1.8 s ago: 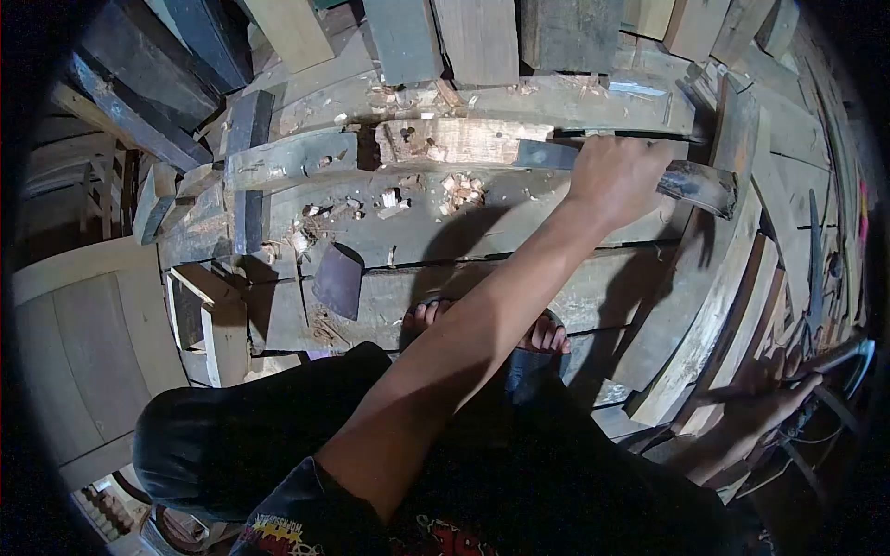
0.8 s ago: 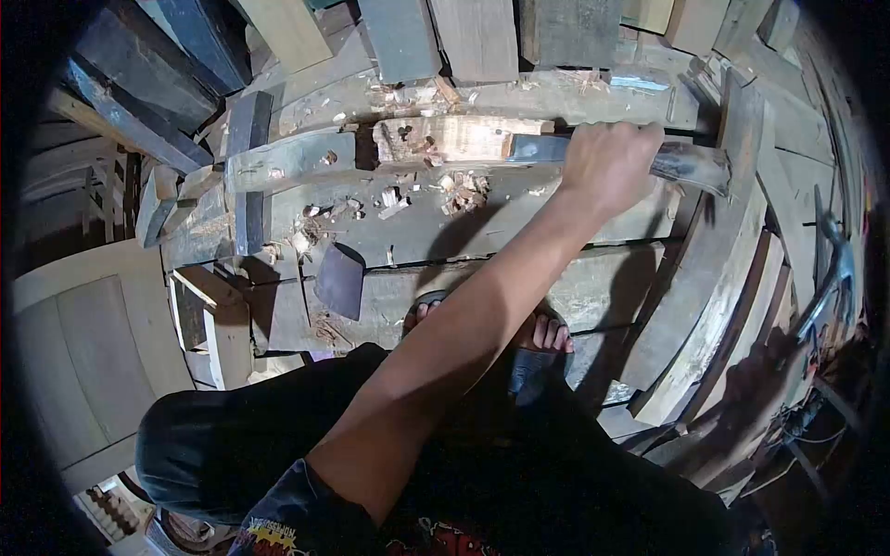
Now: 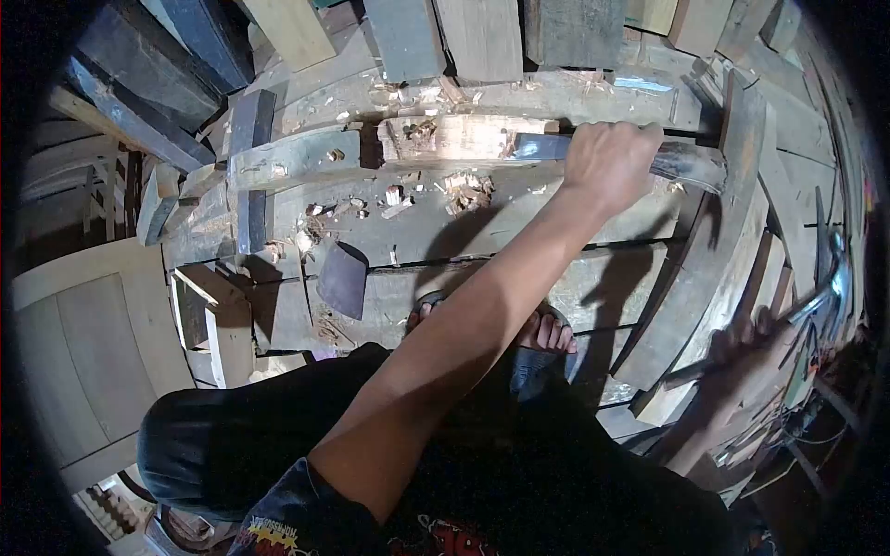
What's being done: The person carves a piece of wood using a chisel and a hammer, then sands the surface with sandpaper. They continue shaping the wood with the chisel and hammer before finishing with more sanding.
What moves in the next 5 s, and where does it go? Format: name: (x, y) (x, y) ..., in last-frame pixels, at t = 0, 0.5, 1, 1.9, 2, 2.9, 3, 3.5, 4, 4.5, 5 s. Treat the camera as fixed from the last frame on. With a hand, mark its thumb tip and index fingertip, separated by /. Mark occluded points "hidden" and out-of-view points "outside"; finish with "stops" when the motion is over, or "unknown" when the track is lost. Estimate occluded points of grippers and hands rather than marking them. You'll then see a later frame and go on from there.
wide chisel with wooden handle: (624, 154) (624, 153) (621, 149) (655, 216) (635, 196) (689, 199) (690, 202) (677, 176) (664, 169) (611, 144) (637, 171)
steel claw hammer: (798, 316) (808, 330) (797, 298) (757, 303) (755, 307) (747, 297) (750, 298) (750, 305) (796, 322) (778, 289) (765, 288)
left hand: (641, 165)/(640, 150) (637, 164)/(637, 150) (633, 158)/(637, 149) (681, 237)/(677, 213) (659, 215)/(657, 188) (725, 238)/(719, 191) (731, 236)/(725, 191) (705, 195)/(708, 171) (696, 175)/(698, 170) (647, 149)/(652, 139) (665, 175)/(674, 160)
right hand: (794, 321)/(764, 323) (810, 334)/(785, 337) (797, 312)/(769, 319) (780, 317)/(741, 332) (778, 318)/(740, 334) (768, 309)/(731, 327) (768, 310)/(730, 332) (762, 317)/(729, 341) (801, 335)/(774, 341) (784, 300)/(759, 319) (769, 302)/(746, 327)

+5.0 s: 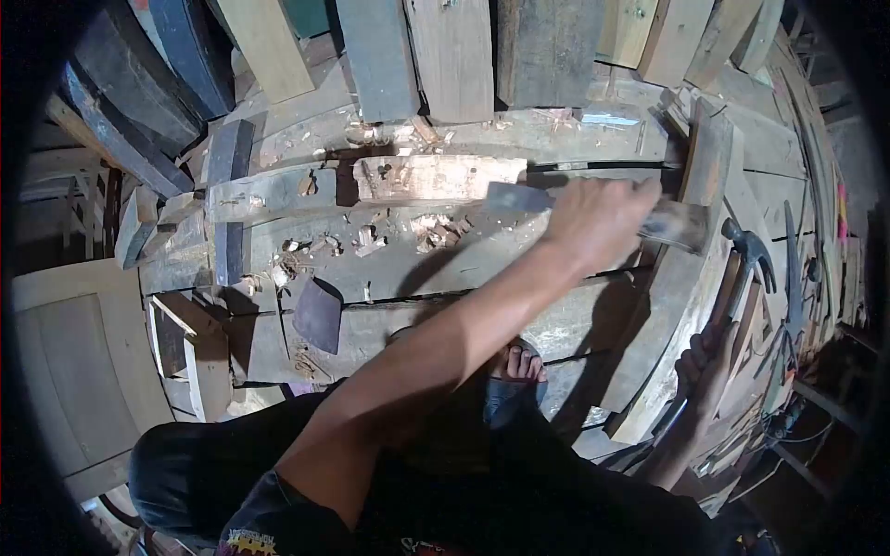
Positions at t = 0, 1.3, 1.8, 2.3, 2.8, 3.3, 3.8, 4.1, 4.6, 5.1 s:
wide chisel with wooden handle: (601, 210) (591, 188) (588, 190) (581, 192) (549, 171) (582, 190) (573, 196) (573, 195) (574, 176) (573, 180)
steel claw hammer: (730, 309) (769, 330) (782, 345) (788, 358) (767, 320) (782, 323) (708, 309) (766, 350) (783, 303) (801, 327)
left hand: (628, 212)/(637, 198) (612, 196)/(607, 181) (603, 195)/(601, 180) (593, 199)/(597, 186) (568, 178)/(564, 162) (596, 195)/(597, 179) (590, 203)/(591, 190) (586, 202)/(593, 185) (591, 175)/(591, 164) (591, 177)/(583, 169)
right hand: (734, 322)/(712, 347) (760, 346)/(726, 354) (783, 350)/(748, 358) (791, 362)/(760, 362) (758, 340)/(731, 347) (780, 353)/(751, 364) (710, 334)/(681, 355) (772, 353)/(741, 364) (779, 326)/(752, 340) (803, 342)/(774, 351)

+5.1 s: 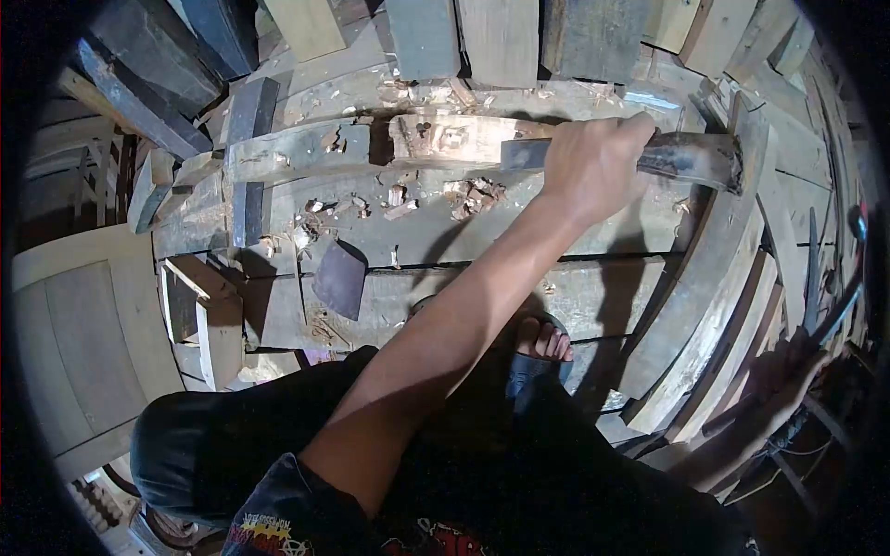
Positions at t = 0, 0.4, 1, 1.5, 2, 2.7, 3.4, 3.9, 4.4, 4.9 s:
wide chisel with wooden handle: (623, 154) (615, 171) (578, 162) (623, 174) (621, 174) (612, 164) (610, 161) (603, 144) (589, 151) (578, 155)
steel claw hammer: (825, 334) (763, 307) (761, 301) (803, 328) (750, 296) (781, 314) (809, 368) (810, 330) (767, 298) (737, 285)
left hand: (641, 153)/(635, 144) (627, 180)/(632, 161) (590, 175)/(599, 154) (631, 181)/(636, 170) (640, 177)/(633, 162) (627, 169)/(628, 156) (622, 169)/(623, 154) (619, 142)/(614, 138) (606, 155)/(609, 146) (596, 161)/(594, 148)
right hand: (824, 350)/(798, 353) (759, 328)/(737, 346) (761, 319)/(737, 337) (803, 354)/(771, 365) (756, 328)/(726, 342) (770, 344)/(743, 344) (792, 370)/(768, 363) (798, 352)/(773, 358) (763, 323)/(737, 333) (737, 310)/(702, 317)

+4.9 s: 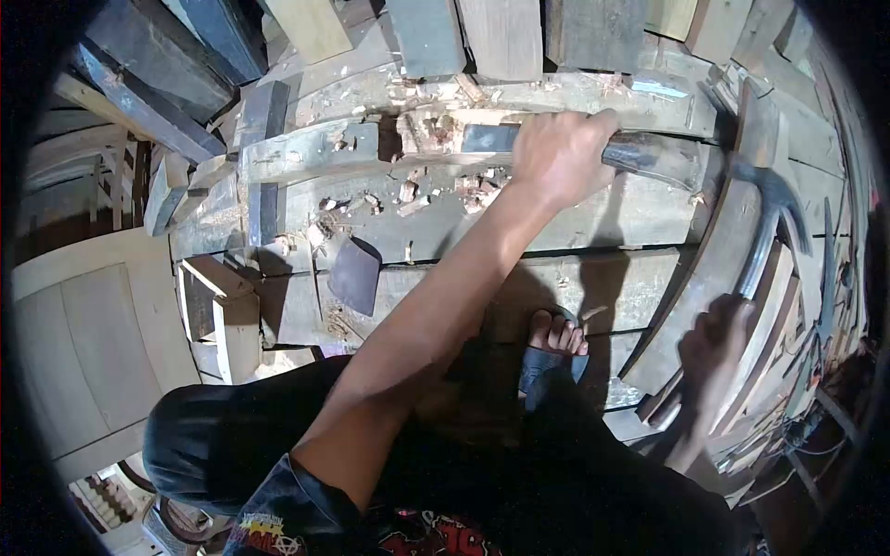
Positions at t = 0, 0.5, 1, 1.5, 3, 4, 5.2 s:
wide chisel with wooden handle: (584, 145) (549, 137) (624, 175) (669, 183) (667, 226) (674, 186) (626, 160)
steel claw hammer: (751, 275) (707, 258) (791, 301) (772, 299) (759, 306) (756, 339) (739, 315)
left hand: (603, 150)/(601, 137) (570, 140)/(570, 126) (658, 197)/(665, 171) (703, 206)/(710, 192) (681, 250)/(694, 222) (691, 207)/(697, 183) (654, 183)/(660, 167)
right hand: (751, 301)/(716, 309) (718, 291)/(681, 316) (786, 325)/(765, 324) (775, 322)/(744, 336) (768, 329)/(734, 344) (740, 361)/(711, 362) (744, 334)/(712, 354)

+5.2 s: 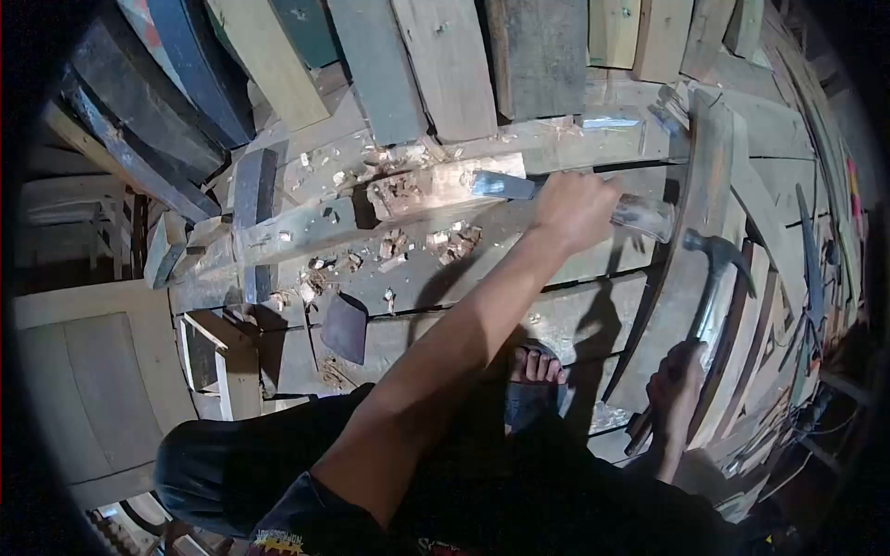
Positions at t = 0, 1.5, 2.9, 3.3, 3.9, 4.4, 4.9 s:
wide chisel with wooden handle: (574, 199) (606, 162) (616, 158) (611, 150) (612, 159) (609, 163) (603, 165)
steel claw hammer: (704, 322) (790, 246) (805, 258) (825, 254) (836, 270) (824, 265) (817, 267)
left hand: (603, 216)/(608, 200) (637, 170)/(624, 151) (644, 159)/(637, 143) (637, 147)/(626, 135) (635, 163)/(631, 148) (629, 169)/(631, 154) (634, 175)/(626, 153)
right hand: (711, 339)/(681, 364) (795, 268)/(774, 302) (817, 271)/(792, 276) (831, 272)/(805, 281) (838, 283)/(815, 300) (821, 275)/(799, 290) (816, 278)/(792, 286)

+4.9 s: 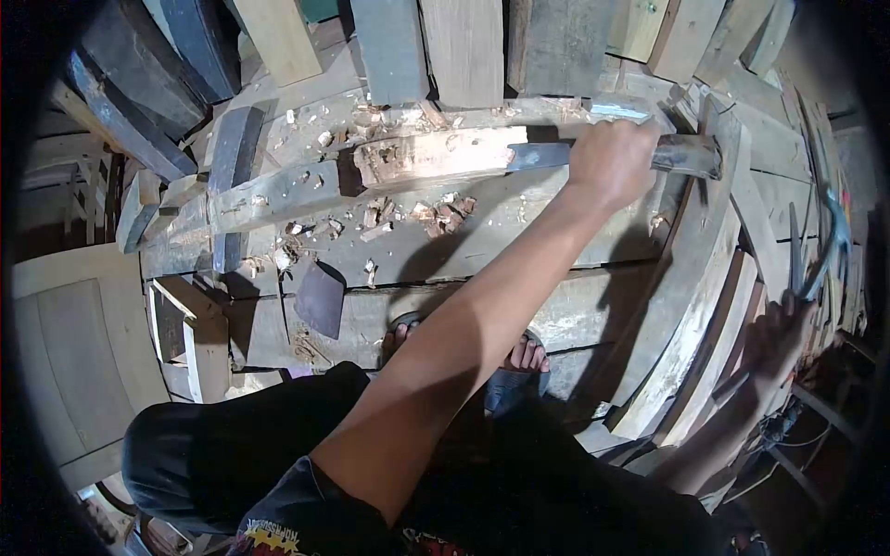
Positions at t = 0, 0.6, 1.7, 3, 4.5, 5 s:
wide chisel with wooden handle: (616, 153) (611, 154) (586, 199) (411, 261) (400, 306) (400, 306)
steel claw hammer: (814, 289) (807, 290) (750, 291) (508, 238) (495, 238) (495, 238)
grey wooden beam with carved pale end: (364, 170) (364, 170) (364, 170) (364, 170) (332, 180) (345, 194)
left hand: (647, 168)/(642, 144) (635, 160)/(636, 146) (578, 219)/(589, 206) (426, 280)/(420, 249) (366, 170)/(354, 149) (383, 217)/(361, 156)
right hand: (811, 299)/(788, 303) (804, 290)/(781, 294) (763, 282)/(738, 300) (563, 251)/(557, 226) (406, 118)/(415, 114) (494, 186)/(477, 128)

